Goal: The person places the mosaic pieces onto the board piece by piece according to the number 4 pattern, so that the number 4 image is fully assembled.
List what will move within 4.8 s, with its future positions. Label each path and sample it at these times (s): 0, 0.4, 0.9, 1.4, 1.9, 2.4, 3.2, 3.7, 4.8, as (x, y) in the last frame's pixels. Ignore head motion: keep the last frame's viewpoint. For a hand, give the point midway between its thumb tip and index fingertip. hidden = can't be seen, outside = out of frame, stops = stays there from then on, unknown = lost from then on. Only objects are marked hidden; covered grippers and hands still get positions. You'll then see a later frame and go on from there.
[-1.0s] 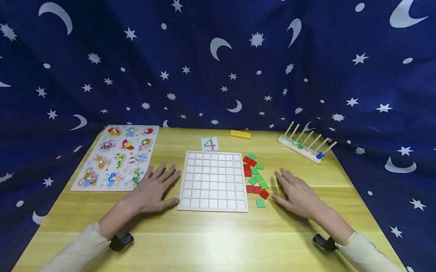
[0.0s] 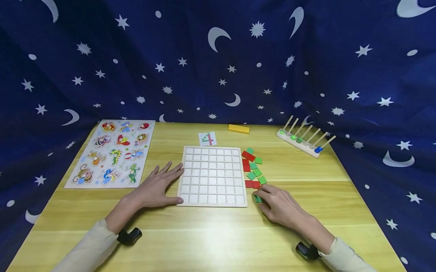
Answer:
green square mosaic tile: (258, 199) (259, 198) (256, 190) (236, 166) (223, 154) (219, 152) stops
right hand: (262, 202) (264, 201) (259, 192) (241, 168) (227, 155) (223, 152) (223, 152) (238, 156) (252, 176)

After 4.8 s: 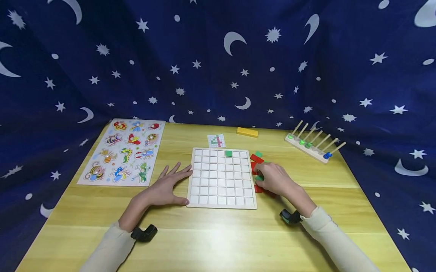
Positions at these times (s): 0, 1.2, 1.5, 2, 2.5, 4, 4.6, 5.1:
green square mosaic tile: (258, 178) (264, 175) (265, 173) (263, 176) (261, 171) (220, 160) stops
right hand: (261, 179) (272, 180) (273, 178) (268, 179) (266, 174) (227, 163) (252, 159) (276, 173)

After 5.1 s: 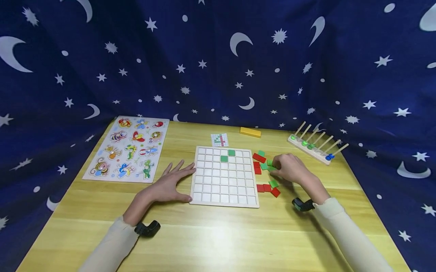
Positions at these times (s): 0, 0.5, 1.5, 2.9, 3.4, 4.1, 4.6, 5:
green square mosaic tile: (272, 168) (272, 170) (227, 162) (216, 165) stops
green square mosaic tile: (270, 162) (270, 162) (270, 162) (270, 162) (270, 162) (271, 162) (270, 160) (248, 163)
right hand: (278, 173) (277, 171) (230, 164) (229, 168) (262, 161) (276, 163) (274, 163) (252, 166)

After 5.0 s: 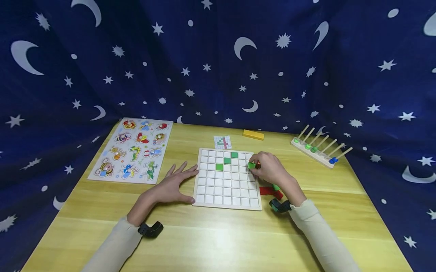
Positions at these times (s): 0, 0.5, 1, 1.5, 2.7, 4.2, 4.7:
green square mosaic tile: (251, 165) (228, 168) (213, 173) stops
green square mosaic tile: hidden hidden hidden hidden (267, 169) (238, 166) (221, 174)
right hand: (255, 168) (231, 171) (216, 176) (213, 176) (270, 175) (243, 168) (223, 175)

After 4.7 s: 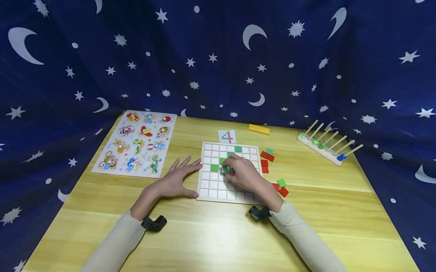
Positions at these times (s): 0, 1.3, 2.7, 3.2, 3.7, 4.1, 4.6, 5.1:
green square mosaic tile: (225, 170) (214, 175) stops
green square mosaic tile: (281, 183) (281, 183) (281, 183) (281, 183) (282, 181) (285, 177) (286, 178) (275, 170)
right hand: (228, 172) (217, 178) (277, 152) (282, 166) (291, 183) (289, 180) (292, 179) (280, 173)

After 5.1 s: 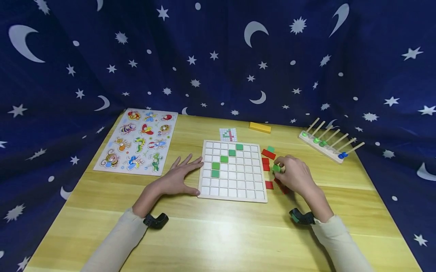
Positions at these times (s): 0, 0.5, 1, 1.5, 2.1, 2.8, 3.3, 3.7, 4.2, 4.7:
green square mosaic tile: (277, 168) (248, 171) (231, 174) (223, 174) stops
green square mosaic tile: (270, 149) (270, 149) (270, 149) (270, 149) (270, 149) (270, 149) (273, 147) (273, 146) (261, 147) (243, 167)
right hand: (281, 171) (252, 174) (234, 176) (227, 176) (235, 171) (275, 147) (278, 147) (278, 147) (265, 148) (246, 170)

